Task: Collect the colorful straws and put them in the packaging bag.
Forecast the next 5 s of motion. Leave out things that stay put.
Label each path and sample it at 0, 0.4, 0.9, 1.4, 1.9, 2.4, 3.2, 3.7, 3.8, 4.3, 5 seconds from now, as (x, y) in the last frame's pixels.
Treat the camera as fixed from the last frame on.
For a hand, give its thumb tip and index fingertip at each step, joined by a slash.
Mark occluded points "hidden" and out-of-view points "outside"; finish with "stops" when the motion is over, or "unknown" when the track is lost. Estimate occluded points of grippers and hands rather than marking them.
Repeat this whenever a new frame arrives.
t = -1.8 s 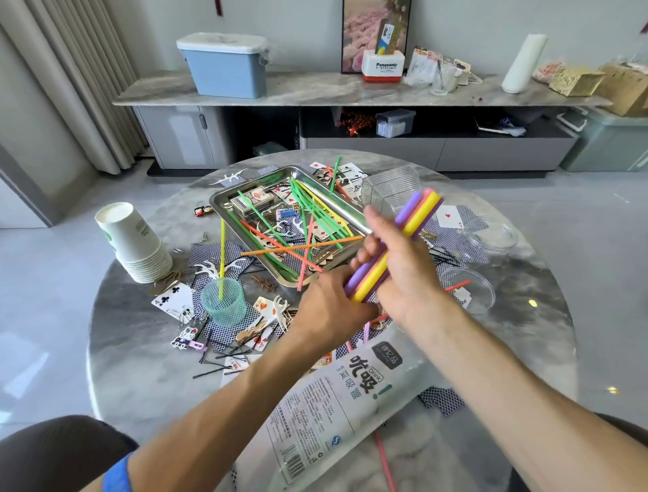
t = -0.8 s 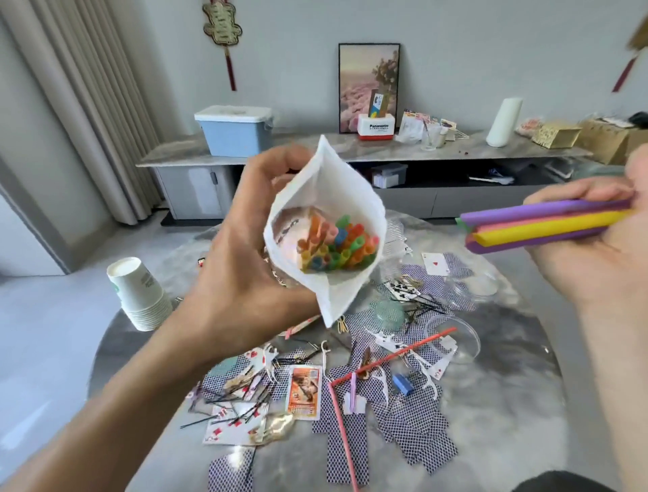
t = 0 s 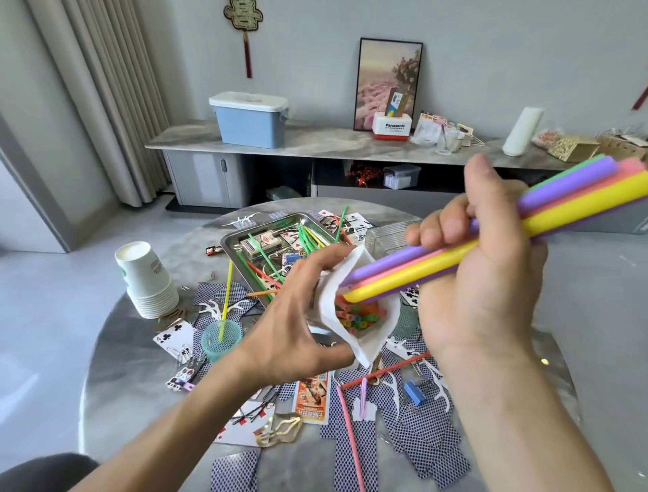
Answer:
white straw packaging bag: (352, 309) (334, 305) (337, 295) (338, 286) (123, 431) (210, 420) stops
bunch of thick colorful straws: (491, 228) (400, 255) (340, 298) hidden hidden hidden hidden hidden hidden hidden hidden
thin pink straw: (351, 438) (351, 438) (351, 438) (351, 438) (351, 438) outside (425, 369) (412, 347) (404, 343) (334, 253) (306, 251)
thin red straw: (390, 369) (390, 369) (390, 369) (390, 369) (390, 369) (390, 369) (388, 356) (367, 331) (379, 351) (331, 253) hidden
thin yellow straw: (226, 299) (226, 299) (226, 299) (226, 299) (226, 299) (226, 299) (227, 298) (231, 299) (229, 299) (207, 252) (263, 259)
translucent teal plastic cup: (222, 341) (222, 341) (222, 341) (222, 341) (222, 341) (222, 341) (240, 322) (248, 316) (247, 317) (224, 302) (224, 302)
bunch of thin green and red straws: (307, 240) (307, 240) (307, 240) (307, 240) (307, 240) (307, 240) (307, 240) (307, 240) (307, 240) (307, 240) (293, 253)
left hand: (353, 344)/(348, 255) (355, 326)/(342, 247) (351, 327)/(339, 245) (314, 331)/(302, 261) (159, 419)/(117, 375) (175, 393)/(146, 367) (216, 304)/(208, 303) (239, 305)/(223, 303) (236, 299)/(219, 302) (208, 267)/(208, 274) (256, 278)/(259, 282)
right hand: (463, 165)/(479, 221) (317, 263)/(336, 240) (346, 270)/(336, 262) (418, 261)/(384, 265) (310, 333)/(306, 336) (337, 404)/(354, 417) (391, 369)/(381, 361) (372, 342)/(380, 345) (369, 332)/(375, 338) (337, 270)/(342, 270) (316, 269)/(323, 273)

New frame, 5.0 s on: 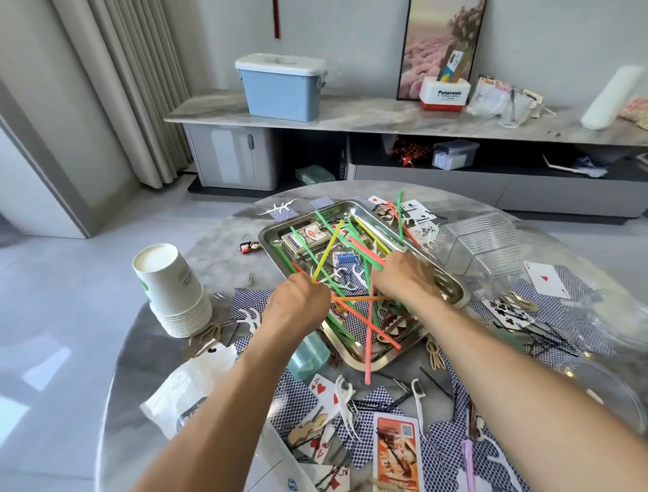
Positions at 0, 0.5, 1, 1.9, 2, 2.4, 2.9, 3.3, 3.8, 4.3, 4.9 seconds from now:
thin yellow straw: (319, 266) (323, 268) (354, 286) (301, 292) (293, 292) (291, 294) (286, 294) (277, 296) (391, 267) (582, 287) hidden
thin orange straw: (354, 298) (354, 298) (376, 319) (341, 354) (333, 342) (327, 349) (334, 365) (330, 366) (342, 392) stops
bunch of thin green and red straws: (370, 264) (374, 265) (400, 280) (325, 284) (324, 289) (329, 297) (320, 297) (310, 299) (427, 295) outside hidden
left hand: (311, 291)/(312, 295) (316, 290)/(319, 295) (360, 311)/(345, 310) (308, 296)/(318, 292) (301, 294)/(312, 289) (293, 292)/(308, 285) (295, 297)/(307, 294) (288, 291)/(303, 287) (421, 243)/(399, 289) (510, 305)/(507, 374) (531, 437)/(554, 416)
right hand: (377, 274)/(387, 280) (373, 272)/(384, 276) (383, 278)/(382, 282) (337, 296)/(342, 305) (335, 301)/(336, 308) (342, 308)/(342, 312) (320, 304)/(324, 318) (307, 301)/(319, 307) (376, 290)/(363, 277) (521, 439)/(490, 383) outside/(516, 399)

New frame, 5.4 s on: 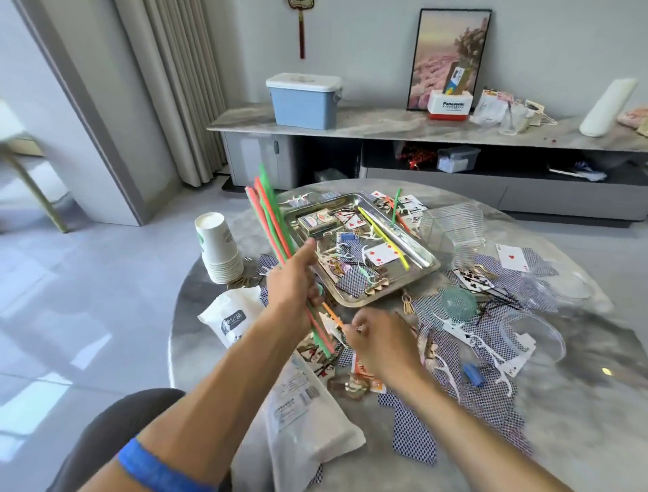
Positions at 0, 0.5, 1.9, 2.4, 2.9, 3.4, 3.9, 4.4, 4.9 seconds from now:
white straw packaging bag: (289, 391) (289, 391) (289, 391) (289, 391) (289, 391) (247, 405) (226, 382) (320, 290) (358, 319)
thin orange straw: (332, 314) (339, 285) (461, 317) hidden hidden hidden hidden hidden hidden
bunch of thin green and red straws: (292, 269) (303, 290) (428, 346) (516, 303) (504, 311) (477, 320) (483, 320) (556, 314) (553, 264)
left hand: (318, 246)/(314, 263) (347, 271)/(330, 288) (424, 391)/(423, 376) (443, 364)/(430, 356) (353, 300)/(367, 324) (289, 358)/(246, 285) (271, 304)/(221, 267) (350, 329)/(315, 230) (393, 348)/(361, 246)
right hand: (351, 320)/(356, 332) (362, 340)/(367, 350) (380, 340)/(398, 364) (482, 270)/(504, 306) (475, 270)/(496, 307) (442, 287)/(464, 321) (446, 286)/(470, 321) (574, 248)/(594, 294) (628, 159)/outside

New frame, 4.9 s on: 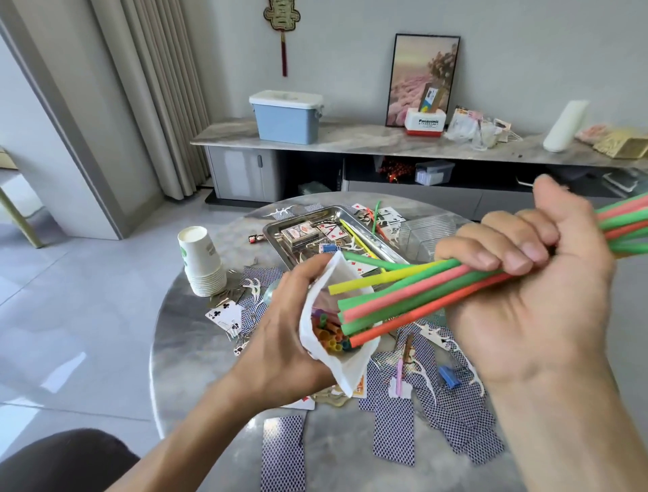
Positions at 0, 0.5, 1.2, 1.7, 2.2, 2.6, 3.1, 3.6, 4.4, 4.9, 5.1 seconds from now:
white straw packaging bag: (334, 325) (348, 324) (326, 308) (328, 309) (329, 309) (329, 312) (334, 318) (346, 321) (346, 390) stops
bunch of thin green and red straws: (496, 269) (501, 251) (456, 307) (405, 291) (365, 300) (359, 303) (359, 310) hidden hidden hidden hidden
thin yellow straw: (359, 241) (359, 241) (359, 241) (359, 241) (359, 241) (359, 241) (359, 241) (359, 241) (359, 241) (351, 234) (340, 234)
left hand: (367, 350)/(337, 257) (364, 363)/(343, 274) (358, 331)/(334, 258) (361, 332)/(337, 259) (368, 332)/(337, 260) (369, 336)/(343, 265) (370, 333)/(349, 264) (361, 356)/(363, 269) (367, 262)/(373, 260) (385, 261)/(381, 261) (381, 266)/(373, 266)
right hand: (549, 181)/(565, 243) (507, 166)/(506, 240) (341, 282)/(343, 236) (346, 278)/(349, 224) (388, 267)/(388, 220) (376, 262)/(367, 225) (396, 252)/(371, 223) (409, 287)/(392, 290) (385, 205)/(377, 210) (386, 230)/(384, 229) (388, 234)/(389, 236)

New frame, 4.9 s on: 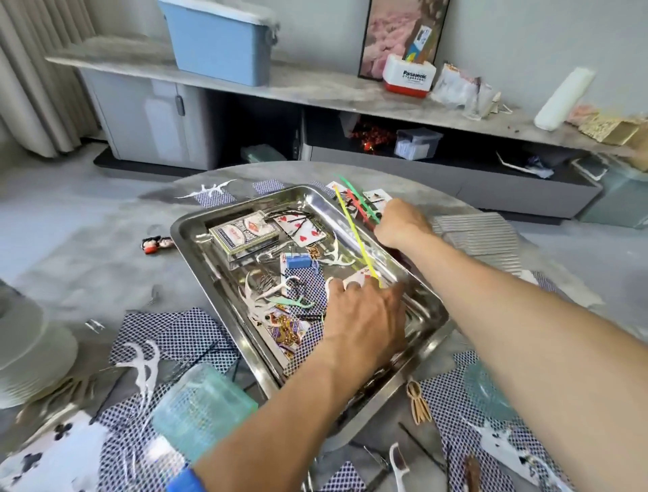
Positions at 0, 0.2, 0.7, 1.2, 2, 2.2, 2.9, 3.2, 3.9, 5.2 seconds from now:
thin yellow straw: (367, 259) (341, 258) (409, 265) hidden hidden hidden hidden hidden outside hidden
thin green straw: (370, 208) (379, 210) (470, 120) hidden hidden hidden hidden hidden outside hidden
thin red straw: (367, 215) (376, 214) (443, 191) outside outside outside hidden outside (640, 373) hidden
left hand: (405, 294)/(392, 288) (397, 300)/(377, 296) (378, 265)/(392, 249) unknown
right hand: (388, 227)/(385, 226) (392, 235)/(391, 236) (445, 214)/(426, 212) unknown

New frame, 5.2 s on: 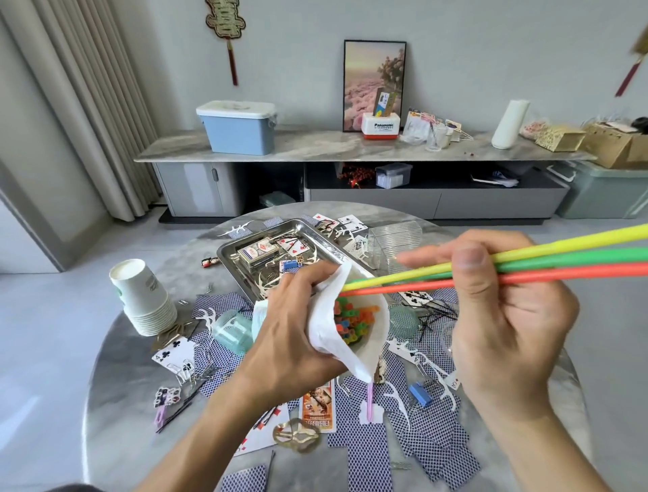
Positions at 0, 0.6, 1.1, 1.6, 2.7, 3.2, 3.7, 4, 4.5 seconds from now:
white straw packaging bag: (339, 323) (334, 314) (336, 319) (332, 320) (341, 366) (340, 383) (361, 420) (324, 431) (354, 423)
thin yellow straw: (496, 258) (495, 254) (451, 262) (391, 291) hidden hidden hidden hidden hidden
thin green straw: (511, 267) (506, 262) (452, 278) (381, 303) hidden hidden hidden hidden hidden
thin red straw: (506, 278) (506, 274) (462, 293) (391, 308) hidden hidden hidden hidden hidden
left hand: (365, 353)/(343, 272) (359, 346)/(331, 266) (366, 344)/(337, 266) (365, 345)/(340, 268) (374, 397)/(365, 314) (384, 398)/(367, 324) (378, 343)/(376, 328) (355, 318)/(357, 326) (340, 317)/(336, 324)
right hand: (470, 241)/(442, 245) (478, 241)/(444, 246) (367, 284)/(349, 250) (376, 267)/(366, 227) (424, 264)/(402, 262) (388, 286)/(385, 281) (369, 323)/(362, 322) (352, 352)/(355, 356) (390, 329)/(389, 326)

